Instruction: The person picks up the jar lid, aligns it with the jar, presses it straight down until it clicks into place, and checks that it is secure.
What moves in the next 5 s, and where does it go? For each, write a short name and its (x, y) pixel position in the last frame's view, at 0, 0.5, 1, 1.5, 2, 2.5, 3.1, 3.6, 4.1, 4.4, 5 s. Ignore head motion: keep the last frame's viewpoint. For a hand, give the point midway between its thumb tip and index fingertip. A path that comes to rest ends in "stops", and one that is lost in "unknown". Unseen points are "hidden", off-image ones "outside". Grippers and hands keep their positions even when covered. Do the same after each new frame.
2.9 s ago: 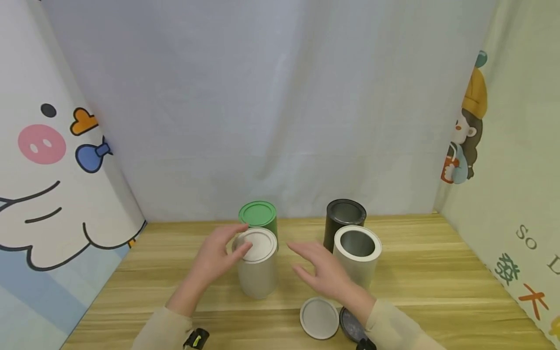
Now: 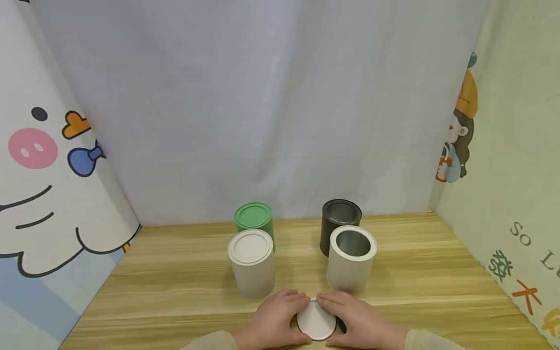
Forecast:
white round jar lid: (316, 320) (316, 321) (316, 311) (316, 300) (317, 292) (325, 281) (340, 267) (350, 253) (355, 243) stops
left hand: (307, 310) (306, 314) (304, 302) (303, 293) (302, 286) (308, 276) (323, 261) (332, 248) (337, 239) stops
right hand: (314, 311) (314, 312) (314, 303) (315, 294) (317, 287) (323, 277) (340, 264) (352, 252) (360, 243) stops

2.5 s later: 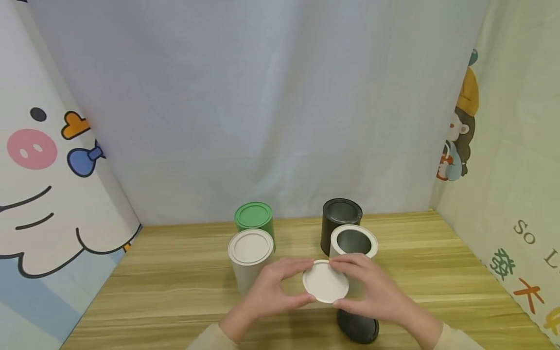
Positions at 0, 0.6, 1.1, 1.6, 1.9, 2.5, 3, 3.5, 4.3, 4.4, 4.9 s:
white round jar lid: (326, 281) (341, 266) (351, 253) (355, 243) stops
left hand: (309, 275) (323, 261) (333, 248) (337, 238) stops
right hand: (324, 277) (341, 264) (353, 251) (361, 242) (361, 241) (360, 240) (360, 240) (357, 239) stops

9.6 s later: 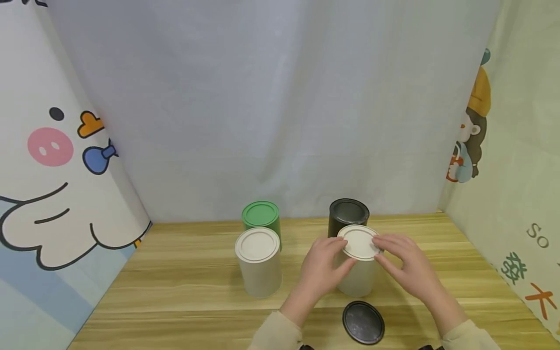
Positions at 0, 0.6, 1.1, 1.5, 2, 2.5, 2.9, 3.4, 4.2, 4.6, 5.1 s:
left hand: (343, 247) (343, 260) (346, 279) (351, 291) (352, 303) (350, 311) (348, 315) (347, 314) (344, 310) (343, 310) (340, 302)
right hand: (364, 245) (376, 261) (373, 277) (364, 290) (360, 306) (358, 311) (359, 312) (356, 313) (352, 312) (352, 311) (351, 305)

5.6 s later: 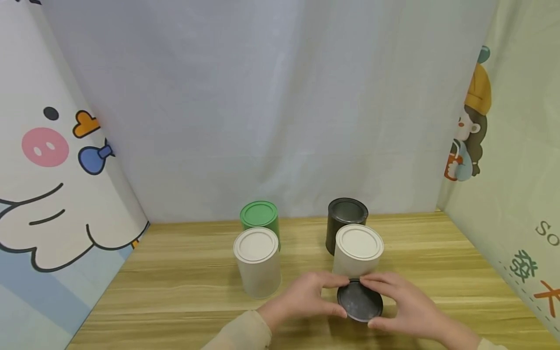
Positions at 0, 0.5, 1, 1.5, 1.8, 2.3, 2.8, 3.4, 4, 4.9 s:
black round jar lid: (360, 300) (365, 290) (365, 276) (361, 257) (359, 244) (354, 223) (350, 209) stops
left hand: (340, 289) (343, 281) (343, 270) (341, 250) (338, 238) (336, 221) (334, 208) (331, 210) stops
right hand: (354, 294) (359, 285) (360, 273) (359, 254) (361, 242) (359, 223) (357, 209) (354, 209) (355, 208) (349, 206)

